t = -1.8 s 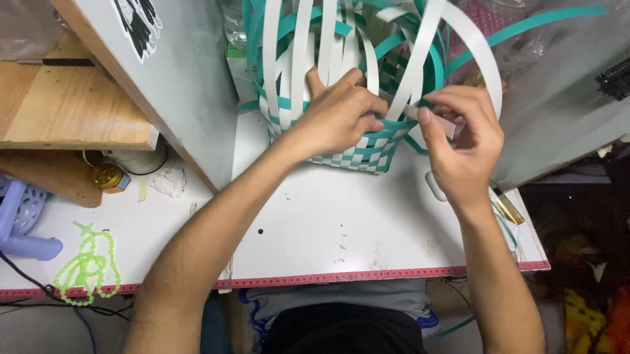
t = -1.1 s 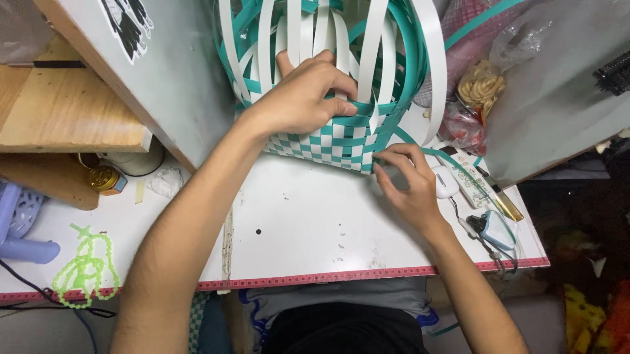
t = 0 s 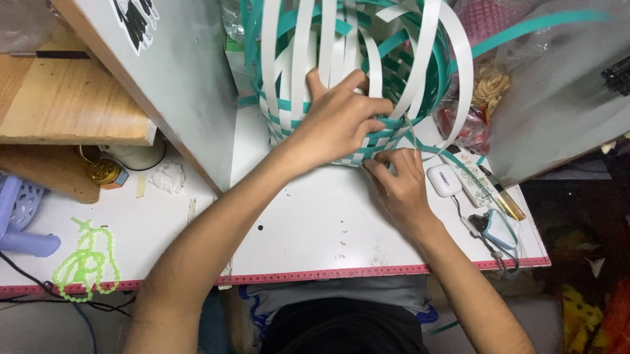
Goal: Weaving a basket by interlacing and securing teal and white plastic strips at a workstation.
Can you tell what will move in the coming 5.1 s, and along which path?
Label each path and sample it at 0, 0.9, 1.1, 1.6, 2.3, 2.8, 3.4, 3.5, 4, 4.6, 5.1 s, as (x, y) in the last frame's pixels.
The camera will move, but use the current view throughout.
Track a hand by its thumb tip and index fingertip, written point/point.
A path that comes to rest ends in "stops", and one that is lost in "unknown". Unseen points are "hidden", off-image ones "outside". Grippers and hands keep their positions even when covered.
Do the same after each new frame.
teal and white woven basket: (346, 85) (352, 81) (353, 85) (356, 96) (359, 100) (361, 101) (365, 119) (354, 125) (336, 133) (366, 91) (365, 80)
white plastic strip: (465, 74) (472, 72) (468, 74) (475, 96) (486, 147) (412, 198) (402, 240) (378, 269) (376, 192) (418, 130) (420, 143)
left hand: (376, 124)/(389, 117) (383, 120)/(397, 114) (383, 142)/(397, 122) (373, 147)/(395, 135) (371, 146)/(395, 142) (359, 149)/(395, 141) (376, 193)/(398, 176) (360, 196)/(383, 190) (342, 197)/(363, 195) (374, 142)/(400, 132) (380, 123)/(403, 106)
right hand: (369, 162)/(370, 160) (368, 163)/(371, 167) (376, 163)/(374, 170) (391, 172)/(375, 178) (407, 178)/(397, 187) (438, 203)/(444, 209) (427, 289)/(433, 281) (384, 306)/(402, 295) (360, 225)/(378, 206) (394, 152)/(395, 156) (399, 164)/(397, 162)

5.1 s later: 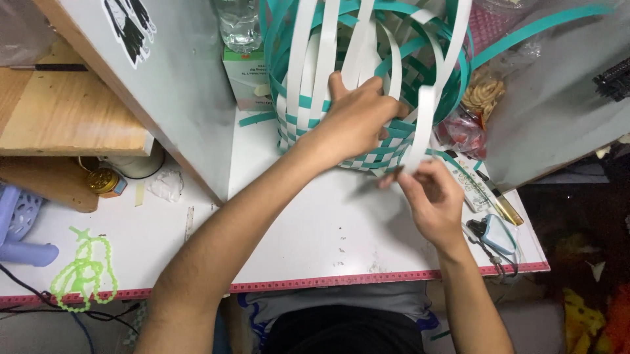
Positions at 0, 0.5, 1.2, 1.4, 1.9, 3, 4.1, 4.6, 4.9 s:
white plastic strip: (417, 152) (391, 199) (383, 199) stops
left hand: (378, 132)/(400, 115) (375, 128)/(406, 109) (385, 134)/(405, 115) (385, 133)/(404, 115) (383, 132)/(405, 113) (370, 142)/(386, 134) (381, 155)/(370, 131) (381, 154)/(372, 128) (376, 154)/(370, 129)
right hand: (397, 173)/(395, 172) (392, 212)/(383, 218) (386, 182)/(377, 188) (389, 176)/(380, 183) (386, 176)/(380, 184) (381, 162)/(378, 163) (379, 160)/(374, 165) (377, 161)/(374, 171) (378, 164)/(377, 174)

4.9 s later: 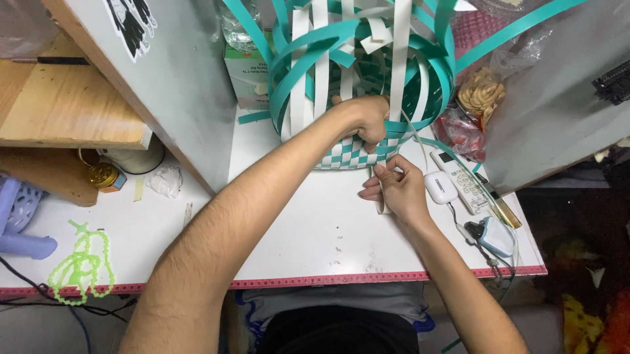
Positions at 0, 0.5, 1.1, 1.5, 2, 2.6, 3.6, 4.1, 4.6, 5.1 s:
white plastic strip: (381, 200) (381, 198) (384, 195) (385, 181) (386, 181) (386, 188) (386, 188) (384, 186) (388, 190) (439, 102)
left hand: (375, 154)/(371, 130) (379, 155)/(366, 134) (382, 155)/(387, 120) (386, 142)/(391, 121) (389, 142)/(395, 115) (389, 142)/(402, 117) (392, 143)/(403, 115) (385, 144)/(398, 116) (388, 146)/(399, 118) (380, 147)/(397, 118)
right hand: (377, 165)/(376, 174) (381, 160)/(377, 168) (383, 157)/(380, 162) (380, 162)/(378, 165) (385, 163)/(379, 168) (386, 175)/(380, 180) (385, 172)/(378, 179) (389, 152)/(404, 147) (393, 152)/(395, 150) (471, 160)/(441, 137)

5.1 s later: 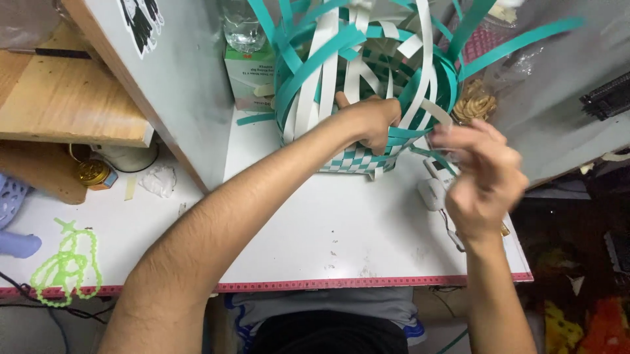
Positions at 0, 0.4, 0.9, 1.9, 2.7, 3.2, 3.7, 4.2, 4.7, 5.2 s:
white plastic strip: (436, 113) (413, 177) (391, 184) (386, 181) (388, 177) (386, 175) (386, 177) (384, 178) (381, 181) (387, 182)
left hand: (376, 154)/(392, 126) (381, 155)/(393, 125) (380, 154)/(389, 127) (380, 154)/(388, 127) (381, 153)/(389, 124) (384, 152)/(386, 127) (384, 137)/(395, 122) (384, 139)/(393, 126) (382, 142)/(396, 128) (395, 150)/(403, 127)
right hand: (465, 171)/(438, 147) (418, 180)/(407, 174) (436, 187)/(415, 200) (392, 170)/(383, 183) (395, 161)/(389, 173) (388, 161)/(378, 172) (389, 160)/(380, 166) (390, 156)/(380, 163) (396, 152)/(381, 163) (392, 166)/(388, 170)

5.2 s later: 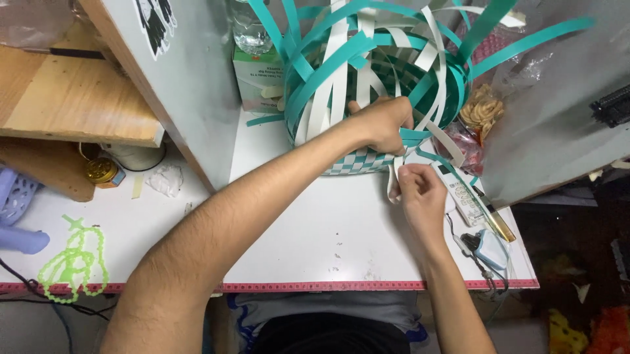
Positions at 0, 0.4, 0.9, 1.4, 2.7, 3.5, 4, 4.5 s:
white plastic strip: (394, 183) (394, 181) (395, 184) (396, 184) (395, 185) (406, 174) (407, 172) (442, 123)
left hand: (403, 151)/(411, 128) (409, 141)/(415, 127) (414, 135)/(417, 134) (405, 141)/(422, 137) (406, 146)/(415, 143) (411, 138)/(442, 113) (405, 130)/(441, 104) (401, 141)/(440, 121)
right hand: (399, 167)/(395, 171) (397, 162)/(393, 164) (400, 166)/(398, 172) (403, 164)/(401, 169) (398, 158)/(399, 165) (423, 160)/(429, 158) (445, 121)/(439, 142) (485, 88)/(483, 93)

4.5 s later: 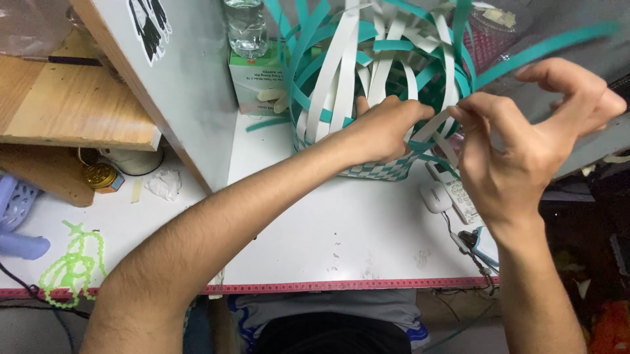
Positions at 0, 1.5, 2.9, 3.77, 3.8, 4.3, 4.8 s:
teal and white woven basket: (374, 102) (377, 110) (371, 101) (362, 101) (362, 101) (359, 102) (356, 102)
white plastic strip: (433, 126) (439, 121) (452, 74) stops
left hand: (395, 143)/(433, 122) (392, 153)/(395, 151) (426, 120)/(400, 123) (412, 125)/(409, 134) (412, 125)/(408, 135) (401, 124)/(399, 130) (400, 126)/(397, 132)
right hand: (474, 90)/(472, 96) (455, 89)/(460, 95) (380, 182)/(421, 141) (390, 176)/(401, 147) (389, 176)/(401, 147) (392, 172)/(402, 147) (398, 162)/(399, 144)

